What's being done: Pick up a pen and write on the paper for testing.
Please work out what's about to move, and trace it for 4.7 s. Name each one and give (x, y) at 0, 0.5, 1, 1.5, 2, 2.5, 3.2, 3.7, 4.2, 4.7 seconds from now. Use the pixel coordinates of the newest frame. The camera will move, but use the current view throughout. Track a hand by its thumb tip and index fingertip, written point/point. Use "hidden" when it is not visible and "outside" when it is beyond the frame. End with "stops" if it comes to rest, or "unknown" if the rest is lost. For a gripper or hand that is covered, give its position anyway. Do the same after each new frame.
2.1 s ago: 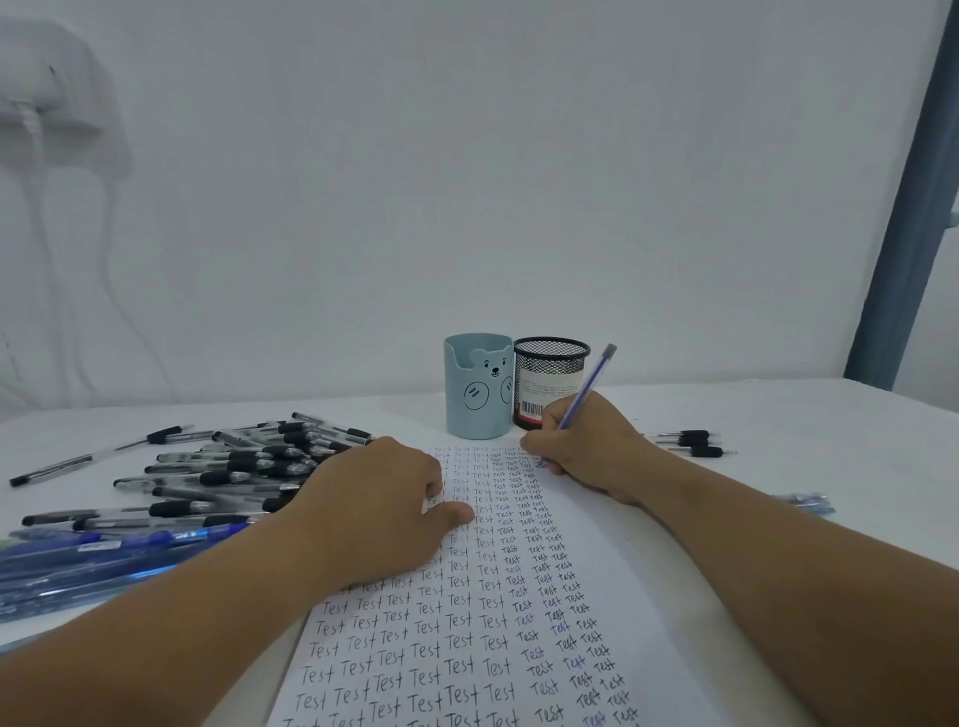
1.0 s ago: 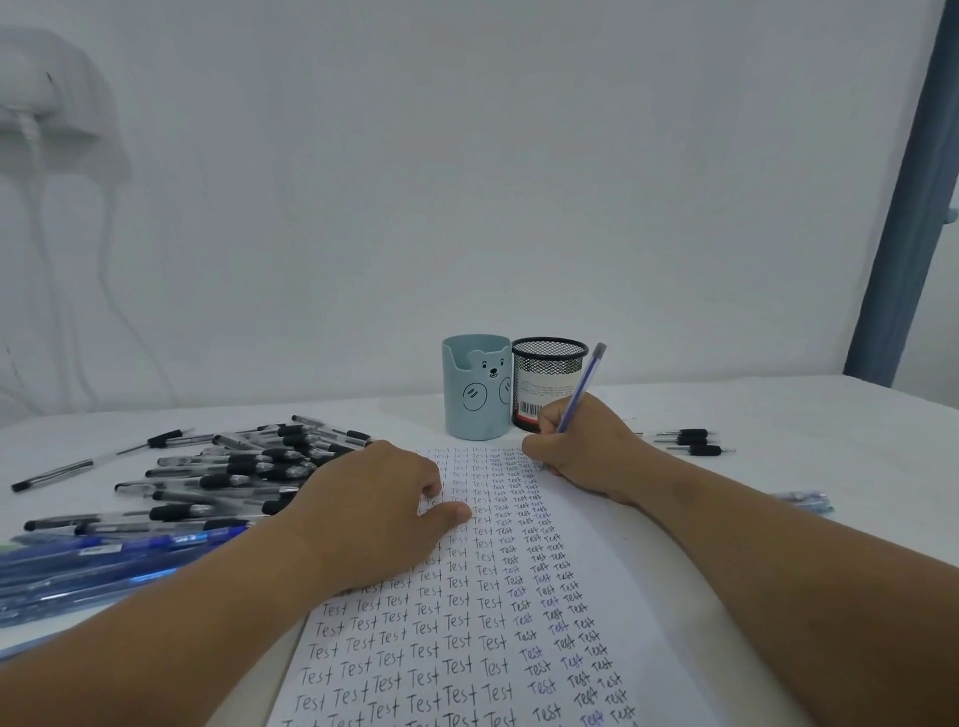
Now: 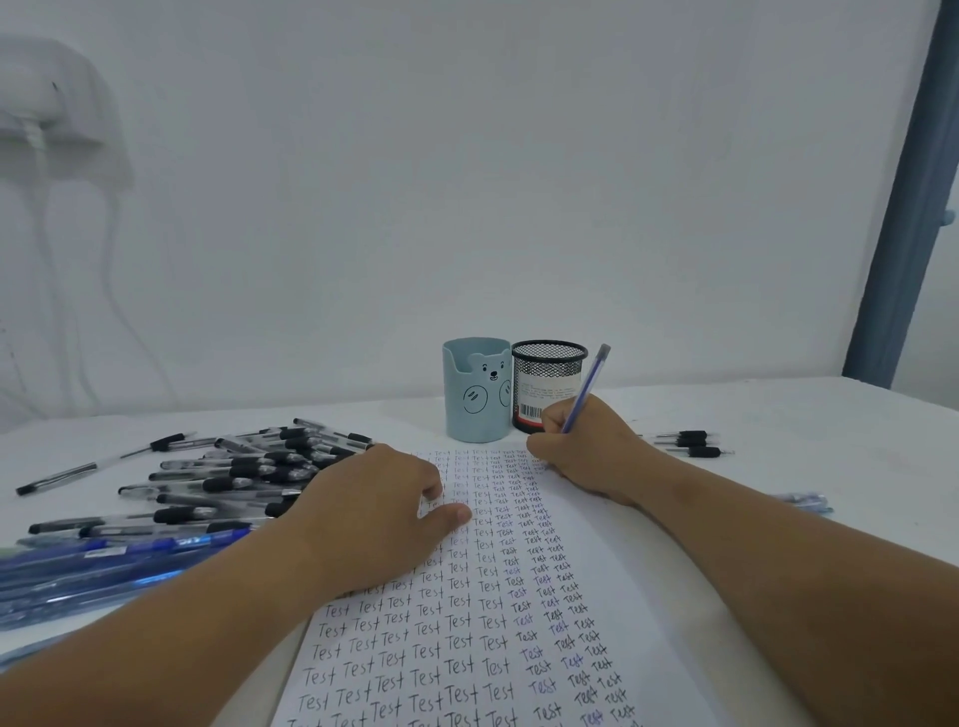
blue pen with grey end: (583, 393) (585, 392) (561, 398) (525, 423) (536, 398) (693, 425) (726, 466) (752, 499) stops
clear pen with black grip: hidden hidden hidden hidden hidden hidden hidden (288, 514) (284, 373) (477, 406)
left hand: (476, 494)/(446, 487) (475, 493)/(445, 487) (446, 457)/(450, 402) (463, 469)/(442, 399) (481, 447)/(441, 402) (539, 538)/(517, 507) (448, 470)/(454, 480) (306, 528)/(330, 510) (324, 369)/(330, 365) (396, 439)/(412, 408)
right hand: (537, 446)/(564, 449) (536, 440)/(562, 444) (495, 405)/(524, 417) (458, 456)/(480, 459) (473, 429)/(478, 439) (682, 436)/(650, 439) (556, 474)/(529, 485) (465, 506)/(452, 515) (469, 508)/(454, 514) (547, 370)/(510, 387)

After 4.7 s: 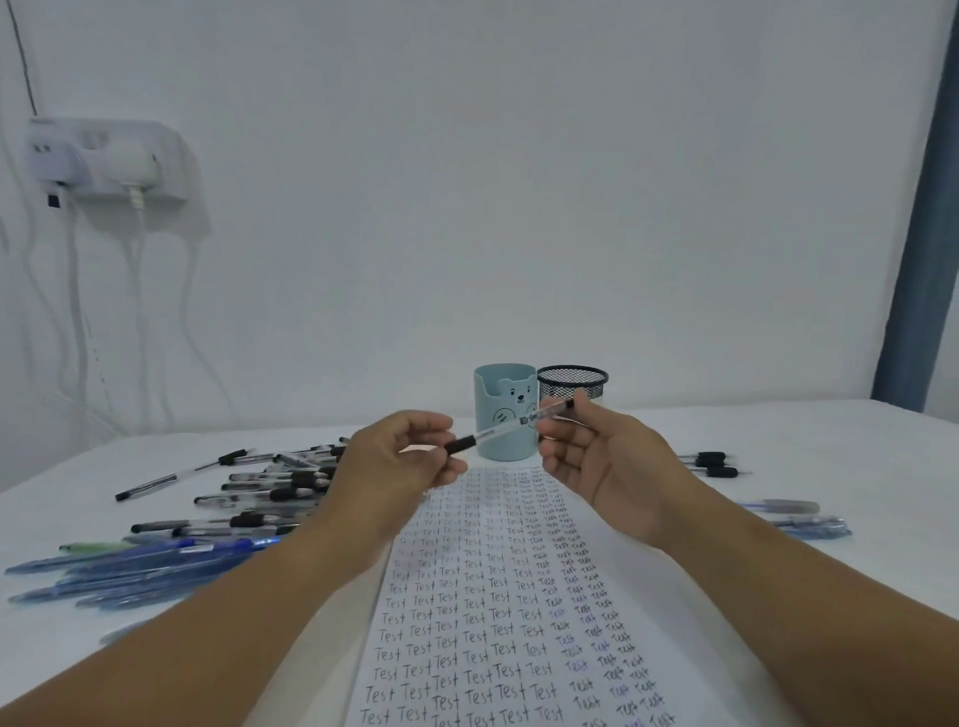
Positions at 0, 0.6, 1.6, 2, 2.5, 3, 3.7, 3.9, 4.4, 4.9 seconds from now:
clear pen with black grip: (506, 427) (515, 441) (611, 429) (608, 430) (606, 429) (607, 426) (610, 426) (609, 425) (611, 426) (582, 381)
left hand: (435, 456)/(449, 429) (485, 472)/(491, 443) (514, 530)/(507, 511) stops
right hand: (569, 395)/(536, 410) (549, 394)/(526, 420) (562, 463)/(578, 474) (560, 465)/(575, 476) (564, 463)/(577, 473) (568, 463)/(580, 472) (570, 462)/(585, 472) (571, 461)/(585, 470) (567, 454)/(583, 470) (564, 397)/(566, 409)

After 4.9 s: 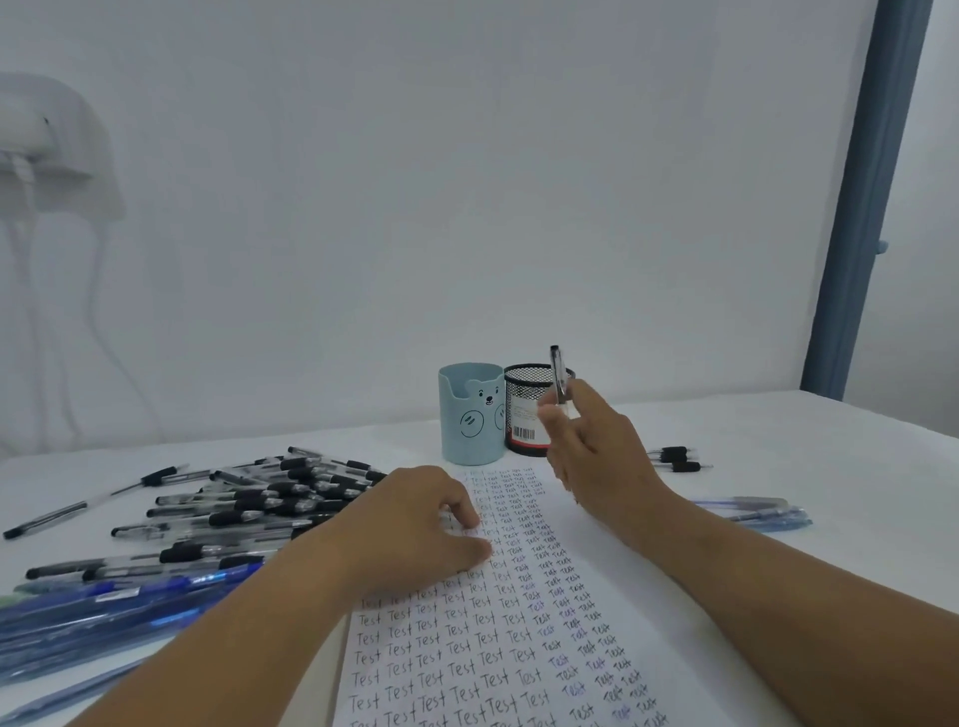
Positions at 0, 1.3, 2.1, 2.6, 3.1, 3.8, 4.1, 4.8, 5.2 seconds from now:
clear pen with black grip: (562, 384) (637, 464) (655, 476) (670, 486) (670, 486) (670, 486) (670, 486) hidden hidden
blue retractable pen: (72, 693) (72, 693) (72, 693) (165, 650) (262, 591) (258, 420) (368, 411) (557, 414) (578, 421)
left hand: (492, 540)/(480, 523) (488, 545)/(484, 524) (356, 499)/(376, 500) (260, 626)/(256, 616) (295, 583)/(287, 603) (229, 327)/(233, 383) (325, 354)/(334, 377) (493, 525)/(485, 507) (497, 552)/(485, 525)
right hand: (541, 400)/(542, 412) (638, 473)/(631, 474) (515, 501)/(504, 494) (455, 552)/(455, 545) (457, 551)/(459, 545) (467, 538)/(462, 528) (493, 481)/(485, 475) (539, 466)/(547, 478) (515, 458)/(540, 477)

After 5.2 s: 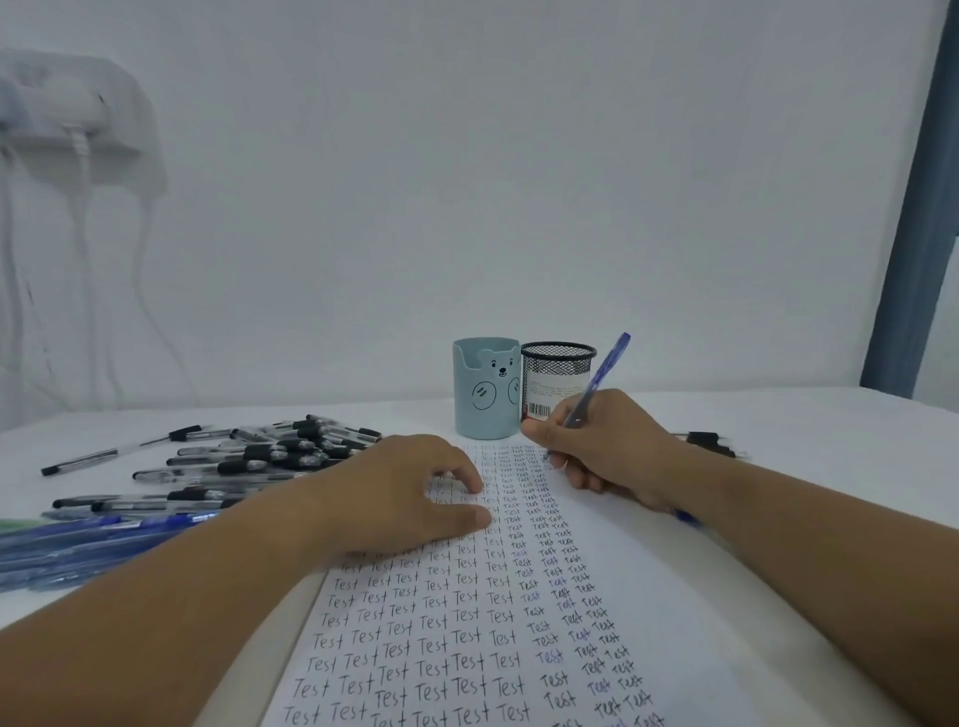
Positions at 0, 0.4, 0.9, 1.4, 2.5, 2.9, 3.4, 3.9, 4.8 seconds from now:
blue retractable pen: (590, 390) (594, 391) (591, 394) (590, 393) (589, 394) (588, 390) (574, 360) (544, 419) (748, 499)
left hand: (495, 514)/(486, 490) (495, 512)/(485, 489) (493, 513)/(486, 491) (491, 515)/(484, 492) (490, 516)/(487, 490) (489, 516)/(487, 490) (492, 516)/(488, 489) (493, 513)/(488, 486) (519, 505)/(518, 487)
right hand: (521, 424)/(547, 445) (532, 443)/(565, 450) (543, 452)/(567, 457) (546, 451)/(569, 452) (548, 447)/(573, 446) (549, 449)/(576, 445) (535, 369)/(564, 403) (528, 417)/(535, 439) (708, 487)/(675, 471)

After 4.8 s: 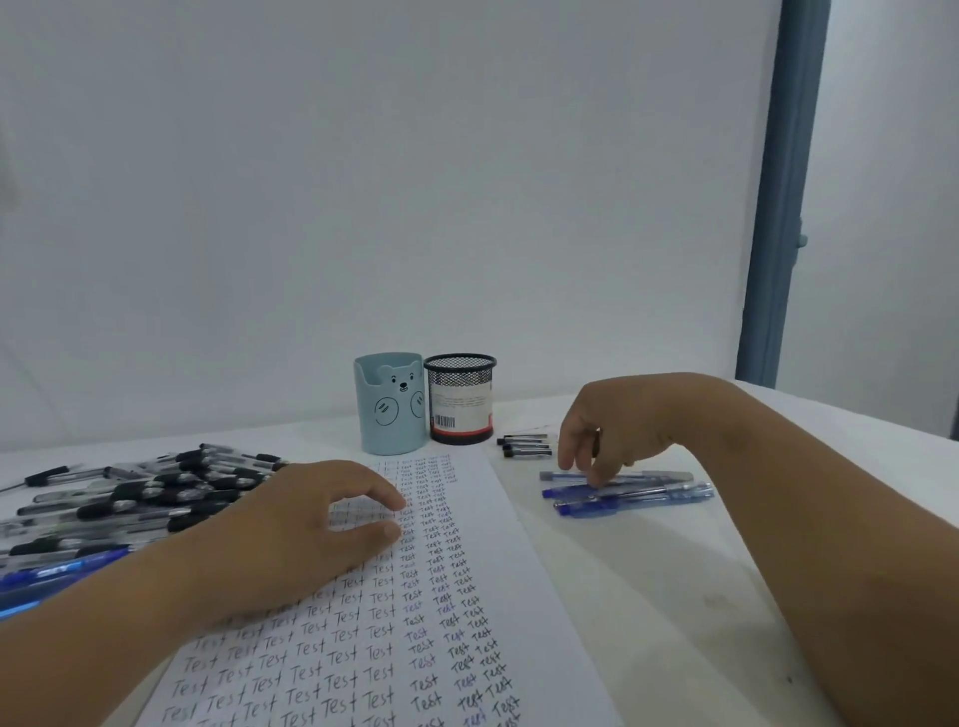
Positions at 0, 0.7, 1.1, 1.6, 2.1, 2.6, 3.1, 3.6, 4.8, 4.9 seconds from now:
blue retractable pen: (617, 490) (593, 501) stops
clear pen with black grip: hidden hidden (190, 541) (203, 469) (326, 414) (377, 433) (387, 434) (480, 419) stops
left hand: (405, 519)/(408, 501) (270, 494)/(299, 486) (203, 553)/(215, 534) (241, 444)/(236, 441) (269, 407)/(274, 393) (346, 478)/(356, 458) (354, 484)/(363, 464) (373, 531)/(368, 514) (366, 535)/(368, 514) (365, 534)/(367, 514)
right hand: (589, 482)/(562, 471) (372, 517)/(361, 510) (369, 525)/(358, 523) (369, 526)/(357, 525) (387, 440)/(374, 452) (432, 371)/(398, 408) (436, 362)/(385, 405) (424, 444)/(431, 459) (446, 465)/(462, 466) (446, 464)/(463, 464)

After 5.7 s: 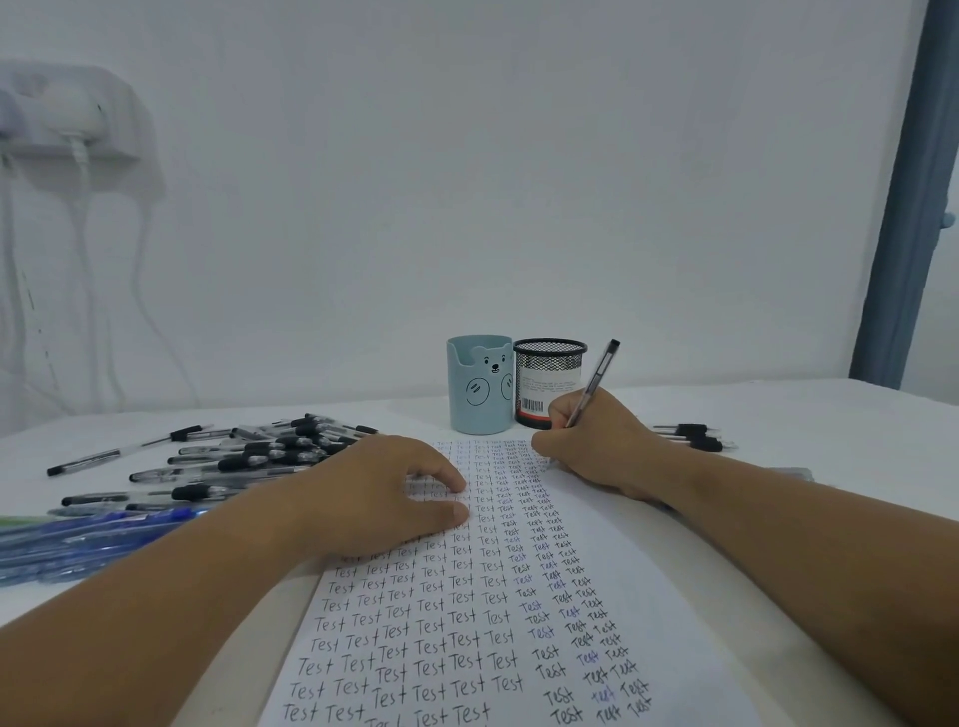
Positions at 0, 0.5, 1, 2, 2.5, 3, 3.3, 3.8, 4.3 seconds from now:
clear pen with black grip: (586, 397) (585, 396) (584, 395) (542, 401) (644, 447) (650, 447) stops
blue retractable pen: hidden hidden hidden hidden hidden hidden (182, 550) (206, 538) (368, 409)
left hand: (469, 508)/(466, 485) (469, 509)/(466, 486) (469, 509)/(466, 486) (472, 505)/(469, 485) (476, 505)/(473, 489) (444, 471)/(449, 457) (274, 501)/(292, 488) (290, 526)/(284, 520) (334, 337)/(346, 358)
right hand: (541, 443)/(572, 439) (545, 444)/(574, 438) (530, 420)/(568, 435) (536, 401)/(546, 427) (657, 448)/(633, 444) (519, 463)/(506, 455) (465, 501)/(458, 497) stops

